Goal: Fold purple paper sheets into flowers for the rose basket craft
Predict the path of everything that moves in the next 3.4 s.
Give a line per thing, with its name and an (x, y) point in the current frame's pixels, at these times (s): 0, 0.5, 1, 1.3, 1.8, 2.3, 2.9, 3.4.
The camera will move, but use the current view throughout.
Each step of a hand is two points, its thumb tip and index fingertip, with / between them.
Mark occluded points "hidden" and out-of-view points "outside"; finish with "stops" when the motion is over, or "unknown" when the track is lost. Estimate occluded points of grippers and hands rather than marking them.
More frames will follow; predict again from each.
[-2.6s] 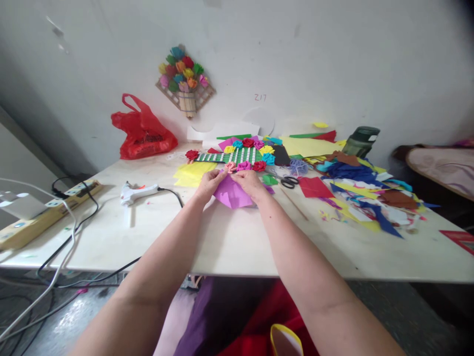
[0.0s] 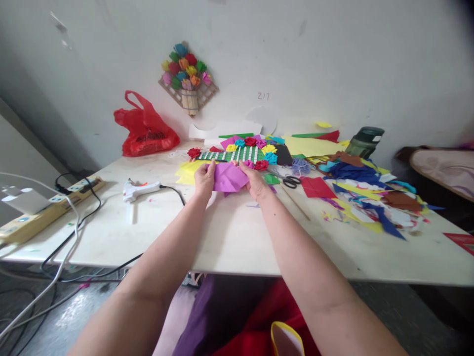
purple paper sheet: (229, 178) (221, 171) (227, 178) (230, 177) (232, 179) stops
left hand: (215, 161)/(211, 173) (202, 159)/(202, 173) (219, 169)/(215, 173) (222, 174)/(216, 176) (225, 174)/(218, 177) (226, 176)/(220, 178) stops

